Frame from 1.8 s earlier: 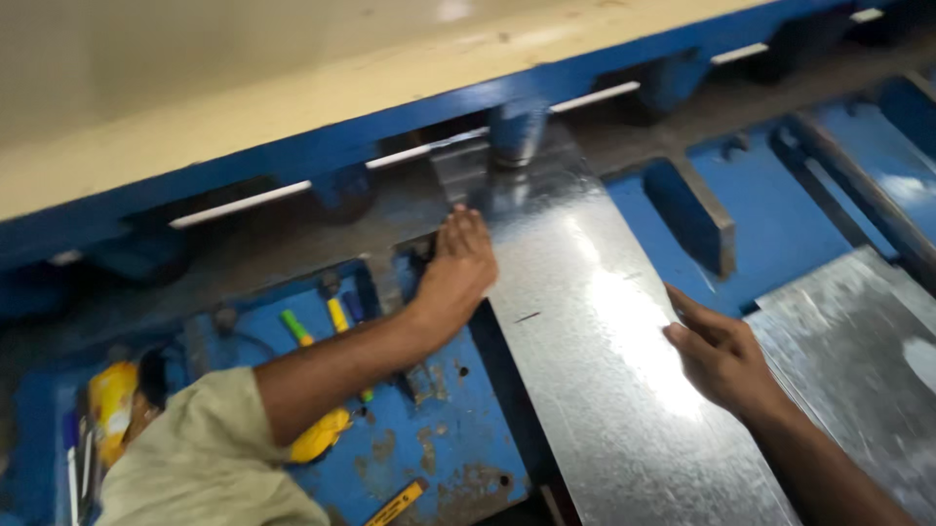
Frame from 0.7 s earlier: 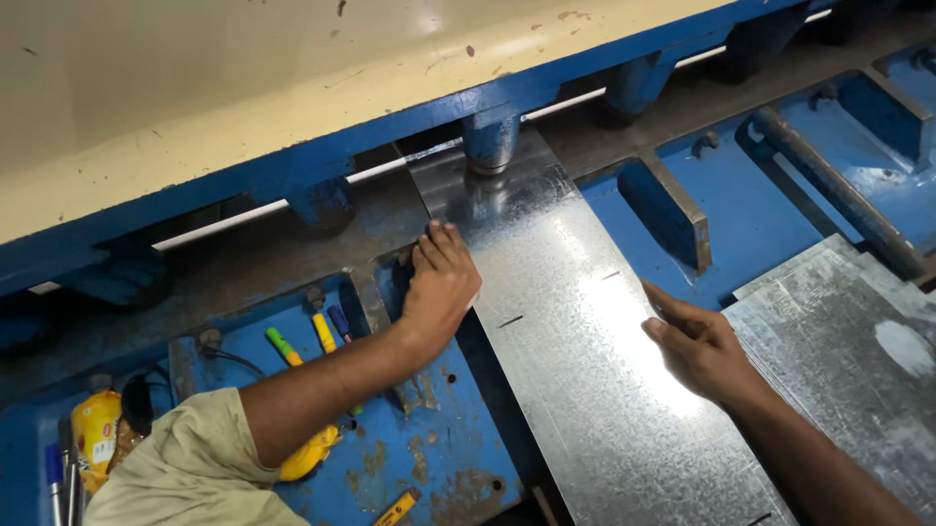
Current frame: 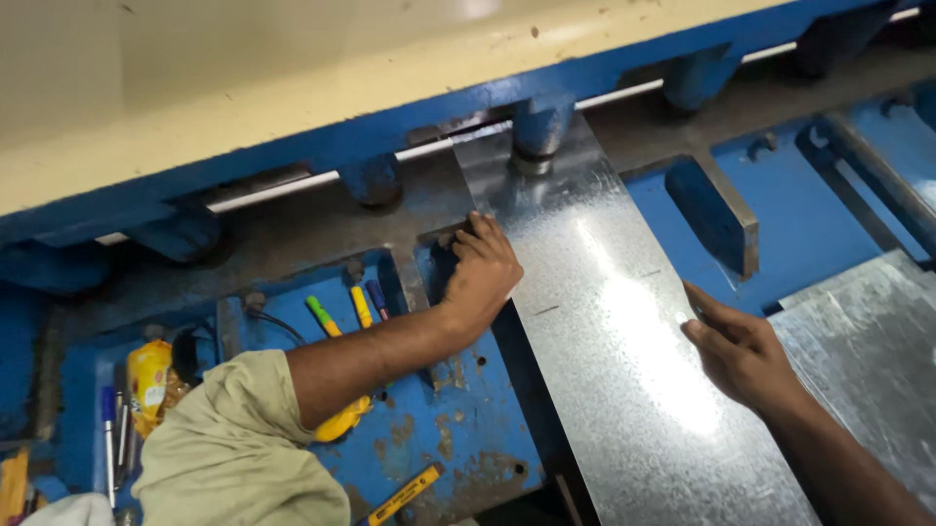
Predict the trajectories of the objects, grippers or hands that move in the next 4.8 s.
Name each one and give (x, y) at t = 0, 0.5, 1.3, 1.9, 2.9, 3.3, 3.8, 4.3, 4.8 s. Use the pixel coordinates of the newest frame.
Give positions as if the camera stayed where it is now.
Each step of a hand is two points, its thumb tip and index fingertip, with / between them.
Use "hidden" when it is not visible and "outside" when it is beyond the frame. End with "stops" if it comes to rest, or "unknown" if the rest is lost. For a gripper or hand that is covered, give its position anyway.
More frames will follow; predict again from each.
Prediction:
left hand: (480, 247)/(485, 216) (479, 248)/(482, 213) (481, 263)/(506, 219) (493, 246)/(500, 209) (493, 238)/(498, 203) (489, 241)/(495, 203) (493, 240)/(496, 204) stops
right hand: (696, 327)/(688, 289) (685, 325)/(676, 285) (646, 186)/(677, 146) (703, 338)/(700, 301) (708, 348)/(708, 312) (703, 353)/(699, 307) (705, 354)/(703, 314) (715, 355)/(714, 318) (707, 351)/(703, 316)

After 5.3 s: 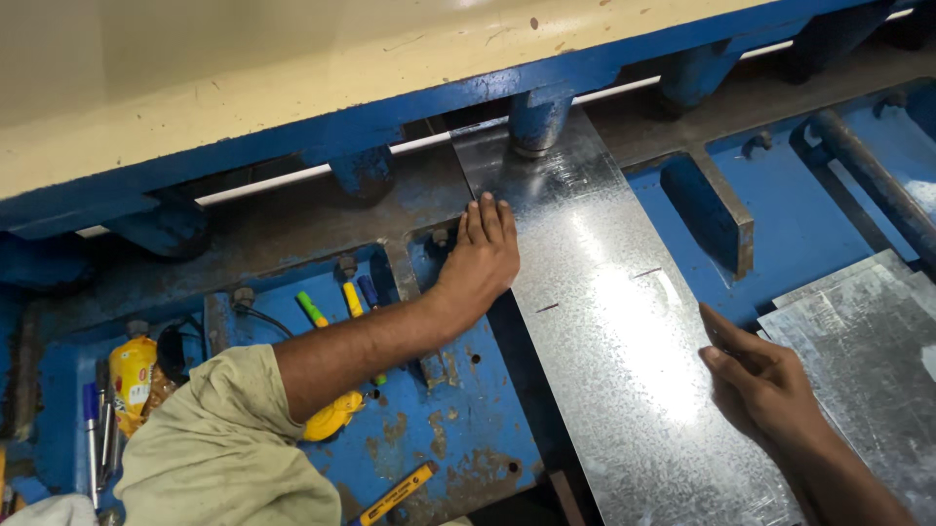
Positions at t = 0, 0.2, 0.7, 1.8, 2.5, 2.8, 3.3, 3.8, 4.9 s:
left hand: (493, 238)/(499, 200) (492, 238)/(499, 200) (491, 237)/(496, 199) (486, 252)/(492, 216) (486, 246)/(491, 218) (488, 244)/(489, 216) (511, 250)/(518, 221) (520, 250)/(526, 224) (491, 240)/(491, 205)
right hand: (713, 353)/(709, 318) (711, 350)/(708, 312) (707, 352)/(704, 312) (705, 353)/(701, 316) (705, 352)/(696, 313) (703, 351)/(717, 288) (648, 197)/(683, 139) (689, 298)/(707, 248) (708, 345)/(707, 305)

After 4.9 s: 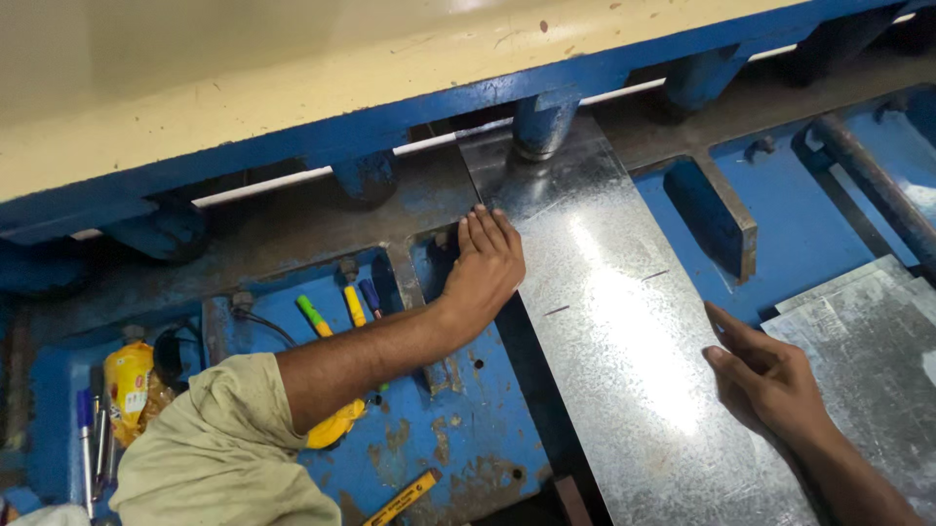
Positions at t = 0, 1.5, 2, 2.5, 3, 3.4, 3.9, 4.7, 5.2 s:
right hand: (711, 351)/(709, 310) (707, 353)/(702, 315) (709, 351)/(705, 314) (706, 349)/(711, 296) (683, 315)/(694, 260) (692, 250)/(721, 204) (707, 330)/(714, 283) (705, 356)/(707, 311) (702, 353)/(700, 310)

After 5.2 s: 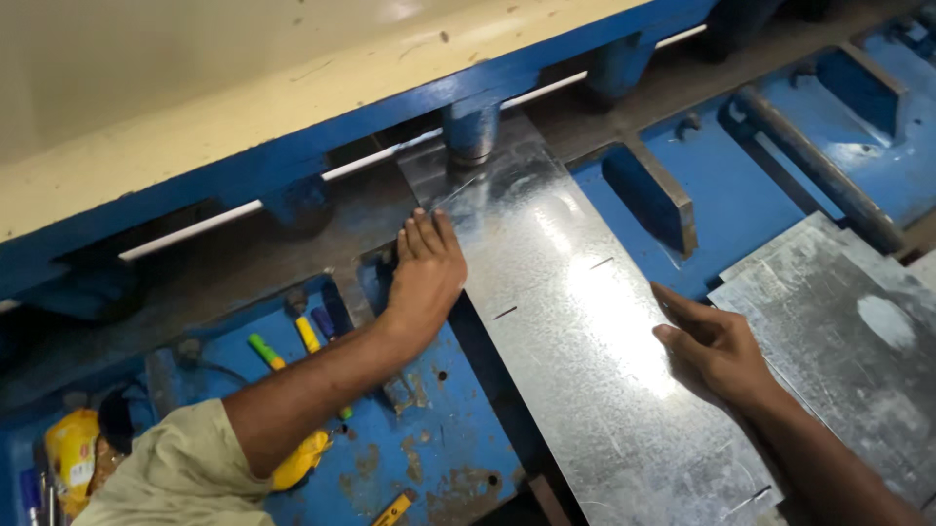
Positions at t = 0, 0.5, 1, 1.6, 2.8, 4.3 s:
galvanized metal sheet: (578, 314) (580, 313) (577, 313) (578, 316) (575, 312) (511, 220)
right hand: (662, 331)/(655, 290) (662, 331)/(655, 289) (660, 328)/(658, 289) (662, 330)/(659, 293) (662, 323)/(666, 268) (614, 276)/(605, 240)

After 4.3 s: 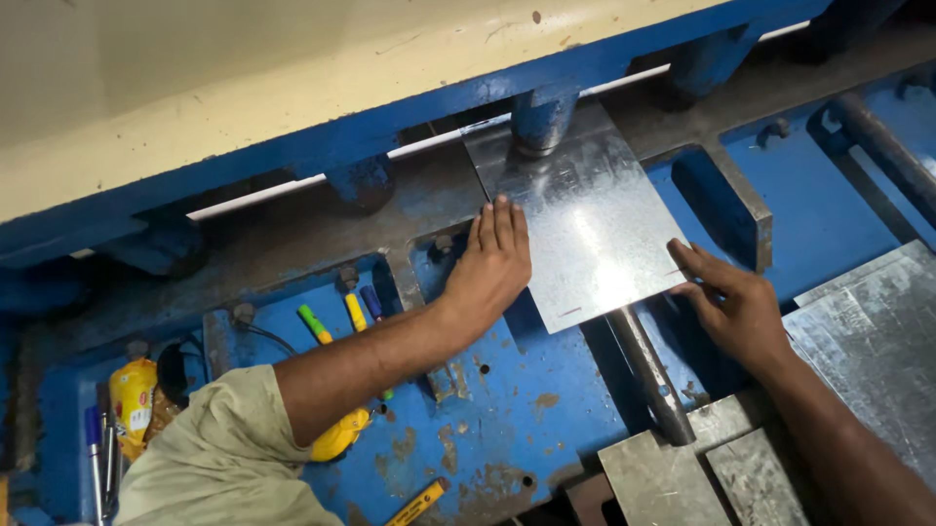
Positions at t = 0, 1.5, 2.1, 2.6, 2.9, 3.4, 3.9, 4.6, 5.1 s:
galvanized metal sheet: (573, 216) (576, 214) (574, 214) (575, 214) (573, 213) (574, 212) (575, 215) (560, 213) (525, 184)
left hand: (506, 240)/(510, 202) (505, 241)/(510, 201) (504, 241)/(511, 202) (504, 243)/(513, 202) (508, 240)/(513, 202) (502, 241)/(512, 203) (508, 240)/(511, 202) (527, 322)/(532, 270) (538, 303)/(558, 252)
right hand: (677, 287)/(672, 247) (677, 289)/(672, 247) (679, 288)/(675, 244) (679, 289)/(673, 246) (677, 288)/(673, 245) (677, 288)/(673, 245) (677, 289)/(677, 245) (665, 291)/(676, 235) (694, 301)/(680, 263)

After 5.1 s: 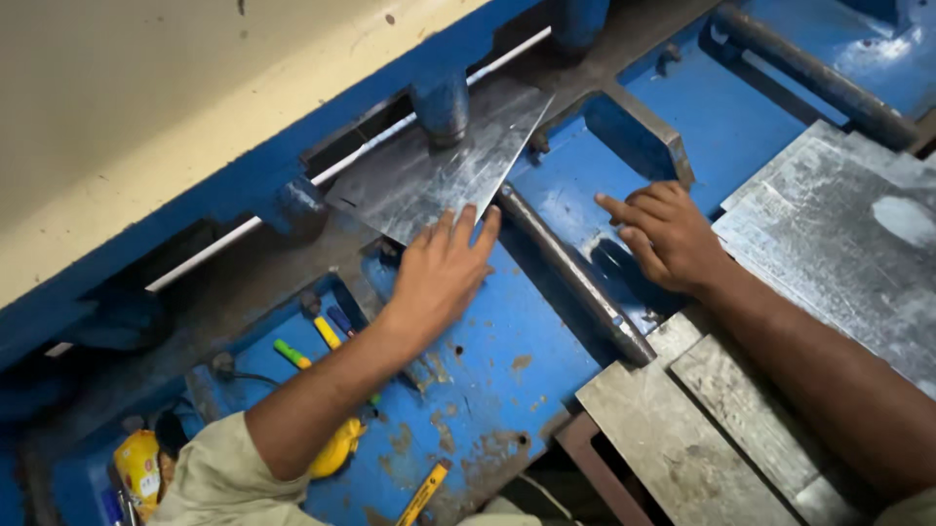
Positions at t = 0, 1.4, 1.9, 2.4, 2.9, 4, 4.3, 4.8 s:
galvanized metal sheet: (439, 168) (500, 188) (503, 177) stops
left hand: (485, 276)/(488, 223) (460, 245)/(480, 209) (454, 231)/(453, 214) (454, 234)/(451, 212) (452, 232)/(447, 214) (451, 232)/(451, 207) stops
right hand: (623, 233)/(602, 202) (595, 248)/(604, 187) (600, 218)/(586, 178) (608, 223)/(586, 183) stops

